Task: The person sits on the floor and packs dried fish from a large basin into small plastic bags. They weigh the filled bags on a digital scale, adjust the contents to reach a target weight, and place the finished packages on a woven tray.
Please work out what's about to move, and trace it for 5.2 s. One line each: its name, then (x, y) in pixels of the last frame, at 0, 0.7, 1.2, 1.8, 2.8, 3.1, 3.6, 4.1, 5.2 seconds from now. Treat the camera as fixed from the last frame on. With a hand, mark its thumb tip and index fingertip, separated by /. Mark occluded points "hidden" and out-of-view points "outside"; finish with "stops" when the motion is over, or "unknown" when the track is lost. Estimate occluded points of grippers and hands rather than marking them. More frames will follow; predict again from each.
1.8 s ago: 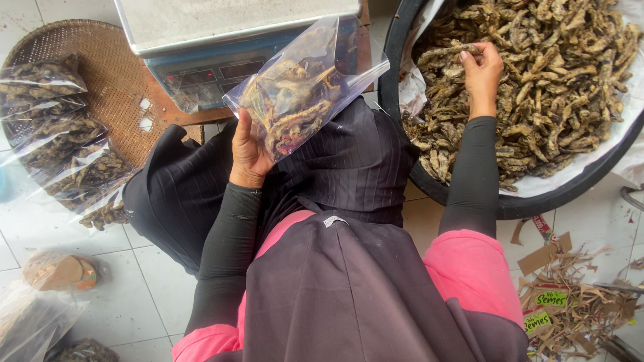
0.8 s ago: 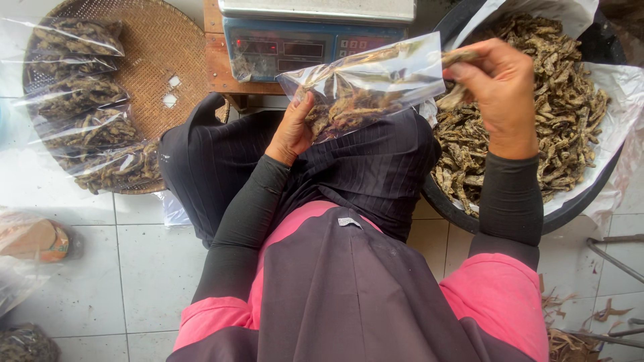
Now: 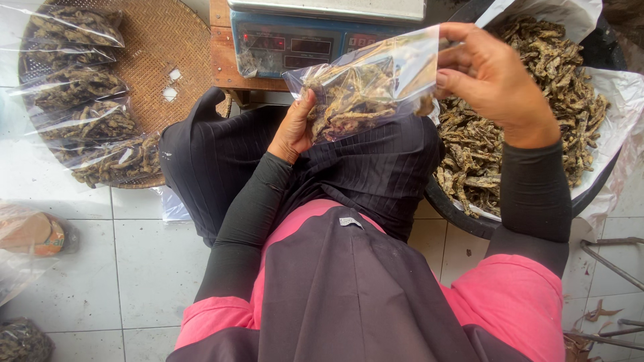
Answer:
clear plastic bag of dried fish: (362, 88) (365, 99) (353, 90) (344, 93) (345, 106) (344, 111) (363, 127) (341, 132) (342, 152)
long dried fish piece: (397, 72) (399, 79) hidden hidden hidden hidden (377, 100) (332, 88) (361, 125)
left hand: (310, 89)/(329, 81) (313, 94)/(333, 84) (293, 92)/(320, 83) (289, 99)/(308, 89) (294, 106)/(308, 95) (298, 106)/(317, 100) (336, 121)/(362, 139) (330, 123)/(351, 127) (312, 171)/(334, 134)
right hand: (440, 75)/(436, 36) (412, 101)/(405, 82) (413, 142)/(412, 140) (313, 182)/(307, 174) (414, 101)/(411, 91) (381, 122)/(388, 110) (381, 114)/(383, 98) (378, 102)/(390, 100) (378, 122)/(382, 109)

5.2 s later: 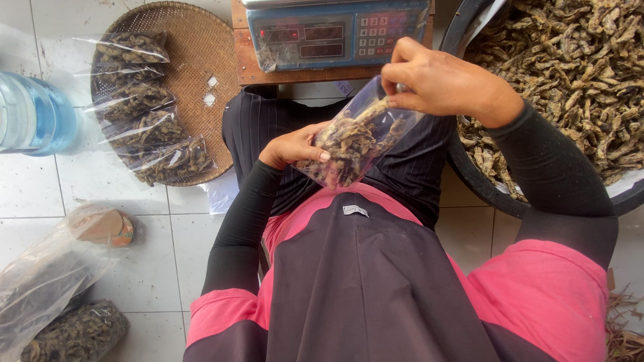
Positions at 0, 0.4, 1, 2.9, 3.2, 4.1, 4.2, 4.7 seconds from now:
clear plastic bag of dried fish: (357, 141) (363, 136) (359, 140) (316, 81) (302, 70) (314, 42) (316, 40) (350, 64)
long dried fish piece: (372, 111) (381, 115) (388, 104) hidden hidden hidden hidden hidden
left hand: (328, 161)/(351, 123) (339, 169)/(359, 126) (340, 167)/(360, 129) (307, 123)/(313, 72) (301, 111)/(305, 62) (314, 79)/(312, 34) (315, 79)/(314, 33) (334, 99)/(342, 53)
right hand: (390, 106)/(393, 92) (417, 114)/(419, 103) (421, 103)/(435, 100) unknown

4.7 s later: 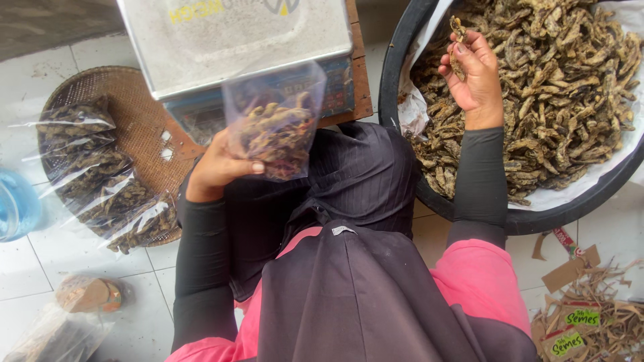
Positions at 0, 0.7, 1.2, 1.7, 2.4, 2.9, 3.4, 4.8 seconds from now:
clear plastic bag of dried fish: (274, 126) (273, 199) (258, 197) (254, 198) (197, 93) (232, 60) (214, 50) (201, 56)
small dried fish piece: (457, 48) (316, 141) (283, 145) hidden hidden hidden hidden hidden
left hand: (262, 168)/(266, 113) (281, 193)/(297, 147) (276, 192)/(294, 152) (275, 191)/(292, 144) (219, 73)/(229, 24) (252, 25)/outside (149, 51)/(134, 27) (233, 171)/(213, 175)
right hand: (455, 46)/(456, 35) (325, 142)/(309, 128) (297, 148)/(286, 129) (301, 154)/(289, 146) (295, 67)/(293, 47) (307, 53)/(310, 52) (302, 10)/(303, 4) (435, 103)/(447, 97)

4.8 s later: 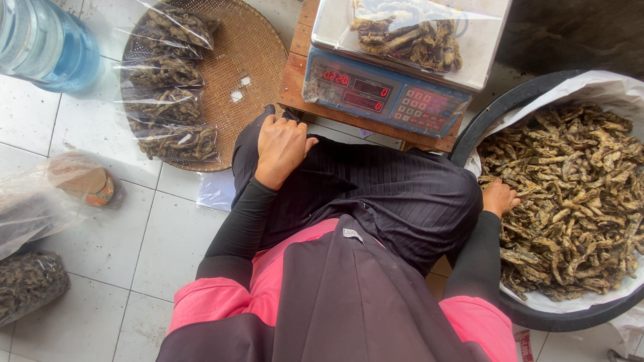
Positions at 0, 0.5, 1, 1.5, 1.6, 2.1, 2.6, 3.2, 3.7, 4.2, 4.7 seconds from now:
curved dried fish piece: hidden hidden hidden hidden hidden hidden (508, 67) (483, 47) (476, 53) (460, 55) (448, 56)
left hand: (317, 141)/(298, 136) (318, 138)/(299, 134) (316, 138)/(298, 132) (315, 138)/(298, 132) (315, 138)/(298, 132) (317, 138)/(300, 131) (320, 140)/(304, 133) (320, 128)/(309, 116) (318, 61)/(310, 43) (329, 68)/(326, 41) (328, 68)/(328, 41)
right hand: (485, 181)/(496, 181) (487, 174)/(491, 174) (487, 174)/(493, 171) (482, 178)/(501, 175) (484, 180)/(505, 176) (510, 183)/(527, 178) (523, 61)/(535, 46) (493, 44)/(522, 23) (491, 45)/(502, 33) (470, 49)/(474, 37) (458, 55)/(467, 44)

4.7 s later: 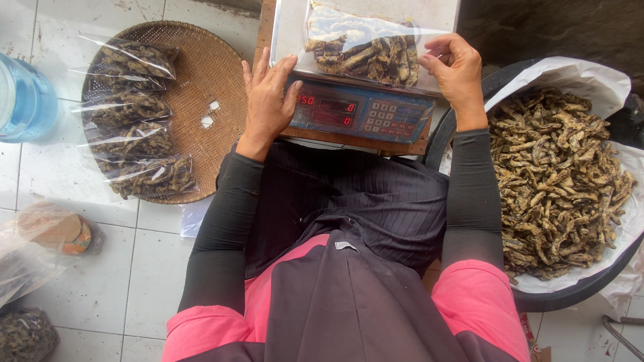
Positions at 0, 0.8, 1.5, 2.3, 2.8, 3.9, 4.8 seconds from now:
clear plastic bag of dried fish: (364, 50) (364, 50) (364, 50) (364, 50) (364, 50) (365, 59) (348, 206)
curved dried fish piece: (412, 60) hidden hidden hidden hidden hidden (353, 172)
left hand: (299, 84)/(295, 58) outside outside (321, 254)/(344, 233) (280, 86)/(278, 62) (345, 119)/(322, 82) (333, 227)/(346, 190)
right hand: (421, 59)/(428, 48) (466, 52)/(467, 55) (447, 64)/(447, 64) (444, 71)/(437, 69) (446, 77)/(431, 73) (414, 15)/(422, 29) (367, 180)/(368, 156)

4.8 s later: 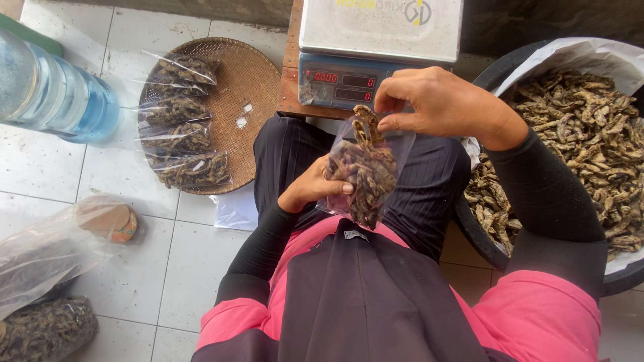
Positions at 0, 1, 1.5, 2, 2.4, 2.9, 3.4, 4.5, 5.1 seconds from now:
curved dried fish piece: (366, 125) (376, 130) (377, 155) (380, 137) (396, 143) (390, 127) (367, 139) (373, 159) (362, 163)
right hand: (380, 129)/(380, 107) (392, 125)/(384, 108) (383, 154)/(370, 149) (387, 137)/(368, 127) (403, 132)/(400, 121) (417, 118)/(416, 101) (404, 132)/(396, 122) (390, 148)/(379, 143) (388, 149)/(374, 146)

